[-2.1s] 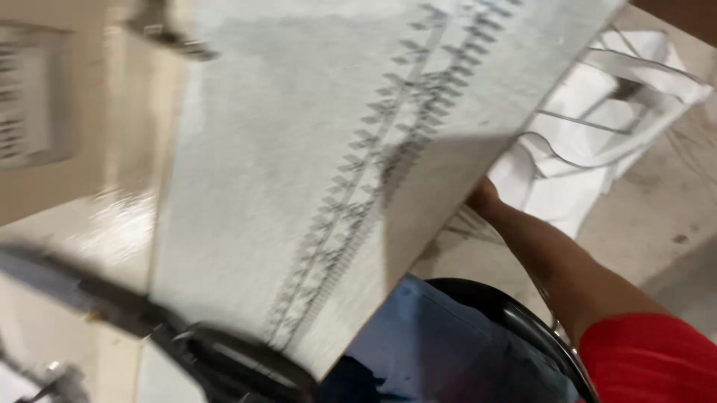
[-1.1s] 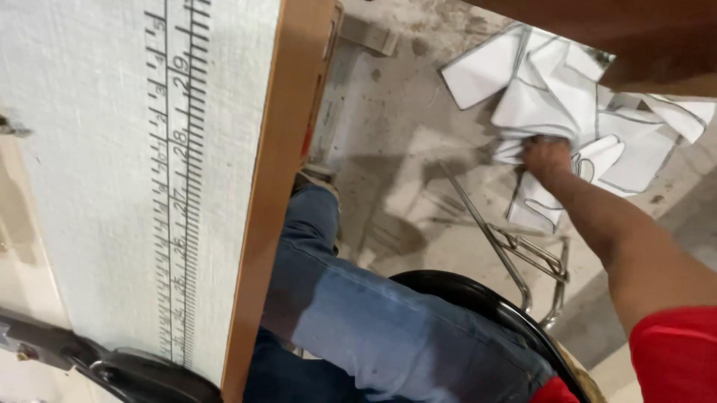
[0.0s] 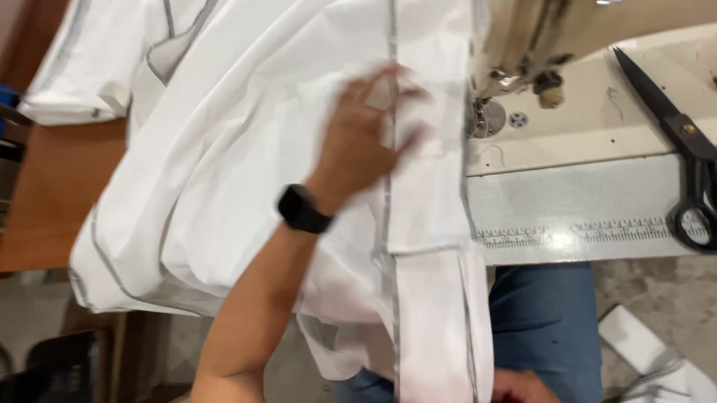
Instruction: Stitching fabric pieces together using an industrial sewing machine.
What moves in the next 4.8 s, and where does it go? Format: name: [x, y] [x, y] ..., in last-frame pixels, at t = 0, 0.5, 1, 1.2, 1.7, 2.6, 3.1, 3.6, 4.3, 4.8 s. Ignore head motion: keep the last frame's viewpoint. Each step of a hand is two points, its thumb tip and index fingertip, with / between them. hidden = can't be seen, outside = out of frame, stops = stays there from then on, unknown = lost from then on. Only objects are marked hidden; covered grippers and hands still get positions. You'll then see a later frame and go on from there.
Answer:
large white garment with dark stitched edges: [308, 168] [289, 182] [292, 148] [291, 142] [316, 136] [319, 145] [318, 137] [320, 140] [320, 142] [329, 131]
black tailor's scissors: [688, 143] [706, 132] [671, 78] stops
left hand: [417, 133]/[408, 103] [446, 179]/[436, 126] [437, 166]/[423, 141] [428, 165]/[424, 138] [423, 111]/[438, 89] [457, 147]/[459, 104] [458, 162]/[473, 135] [456, 170]/[474, 138] [458, 168]/[477, 139] [464, 165]/[482, 136]

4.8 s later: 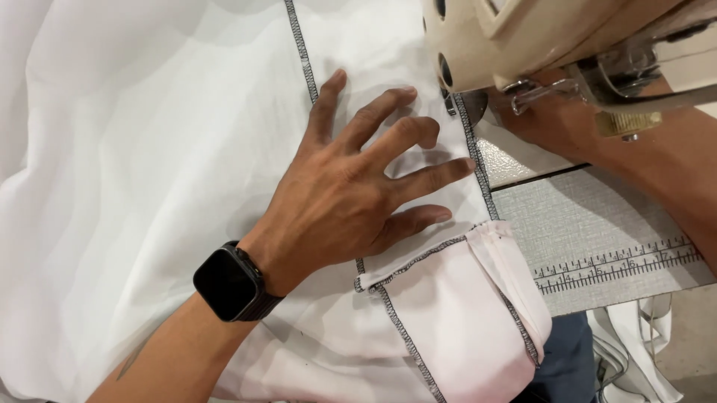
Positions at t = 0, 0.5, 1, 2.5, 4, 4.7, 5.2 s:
large white garment with dark stitched edges: [235, 190] [220, 196] [234, 202] [282, 254] [262, 307] [260, 336] [254, 318]
left hand: [449, 221]/[472, 175] [449, 211]/[469, 168] [437, 199]/[461, 148] [469, 233]/[481, 237] [462, 220]/[444, 204] [509, 261]/[486, 255] [454, 259]/[477, 244]

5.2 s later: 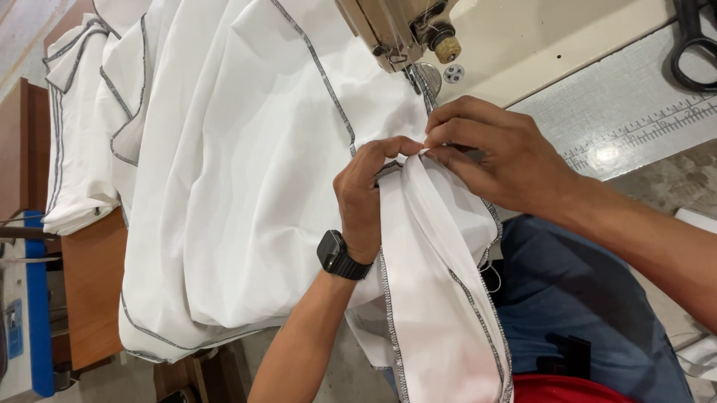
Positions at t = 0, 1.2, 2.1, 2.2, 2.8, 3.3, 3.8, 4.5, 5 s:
large white garment with dark stitched edges: [286, 196] [287, 217] [289, 211] [282, 213] [273, 226] [271, 234] [270, 232] [275, 219] [278, 210]
left hand: [406, 168]/[408, 150] [414, 173]/[423, 163] [409, 179]/[421, 162] [408, 177]/[418, 165] [410, 185]/[412, 174] [406, 179]/[403, 182] [389, 178]/[420, 167] [397, 212]/[416, 180] [389, 203]/[408, 182]
right hand: [432, 159]/[431, 144] [504, 344]/[495, 367] [488, 334]/[497, 361] [491, 339]/[501, 360] [481, 293]/[471, 298] [489, 342]/[479, 352] [503, 337]/[489, 353] [484, 214]/[458, 192] [450, 167]/[413, 150]

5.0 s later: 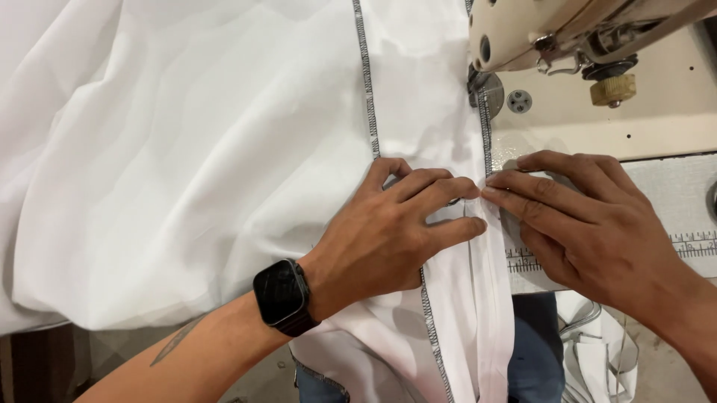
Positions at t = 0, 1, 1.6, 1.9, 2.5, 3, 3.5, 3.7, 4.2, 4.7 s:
large white garment with dark stitched edges: [263, 185] [271, 182] [273, 176] [287, 169] [315, 161] [289, 173] [297, 184] [294, 181] [302, 169] [304, 154]
left hand: [426, 234]/[474, 226] [437, 206]/[474, 197] [467, 176]/[471, 173] [477, 176]/[489, 172] [476, 185]/[500, 175] [465, 195]/[490, 187] [458, 200]/[484, 181] [458, 191]/[481, 179] [474, 183]/[488, 172] [472, 185]/[498, 176]
right hand: [519, 224]/[490, 188] [518, 203]/[501, 165] [514, 195]/[503, 173] [517, 199]/[505, 176] [510, 205]/[507, 177] [533, 201]/[506, 164] [524, 212]/[498, 161] [522, 211]/[498, 153] [538, 215]/[519, 160] [538, 215]/[519, 165]

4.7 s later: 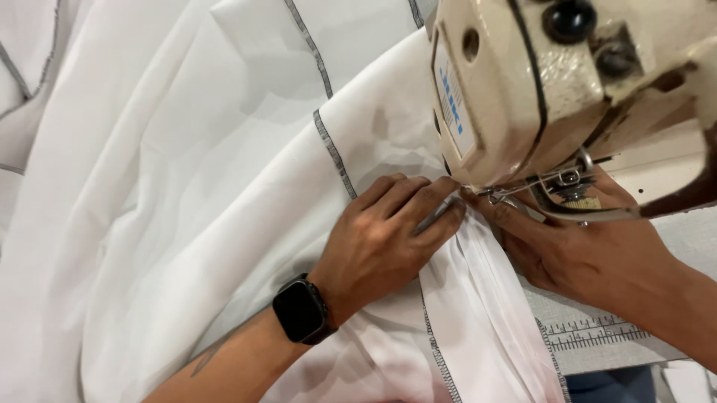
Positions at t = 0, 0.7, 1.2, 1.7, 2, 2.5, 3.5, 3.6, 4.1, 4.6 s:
large white garment with dark stitched edges: [280, 218] [275, 209] [276, 210] [286, 238] [314, 247] [332, 254] [286, 266] [279, 265] [285, 257] [285, 257]
left hand: [433, 222]/[453, 212] [438, 226]/[457, 211] [429, 224]/[452, 202] [434, 212]/[458, 202] [476, 232]/[493, 225] [471, 254]/[500, 242] [430, 283]/[473, 253] [426, 284]/[476, 252] [415, 300]/[469, 241] [413, 312]/[468, 236]
right hand: [516, 237]/[484, 193] [511, 233]/[490, 194] [504, 250]/[472, 204] [551, 367]/[554, 313] outside [525, 400]/outside [499, 274]/[487, 220] [487, 251]/[474, 207] [488, 258]/[472, 213] [494, 255]/[481, 215]

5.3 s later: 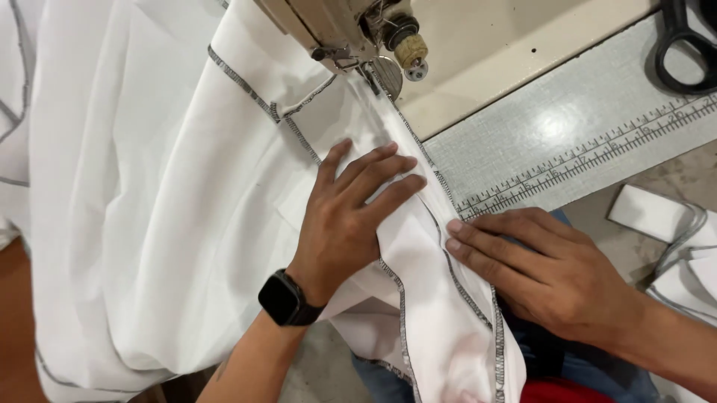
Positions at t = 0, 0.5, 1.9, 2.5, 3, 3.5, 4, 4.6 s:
large white garment with dark stitched edges: [252, 201] [227, 210] [260, 202] [264, 200] [273, 230] [298, 252] [271, 221] [274, 206]
left hand: [383, 204]/[418, 182] [409, 184]/[419, 181] [400, 174]/[408, 165] [393, 170]/[409, 152] [537, 26]/[511, 30] [461, 105]/[457, 106] [421, 184]/[435, 177] [398, 198]/[428, 145]
right hand: [483, 269]/[455, 236] [473, 281]/[446, 249] [486, 323]/[460, 291] [472, 320]/[448, 294] [515, 275]/[506, 251] [533, 279]/[525, 246] [527, 279]/[504, 267] [553, 301]/[516, 266]

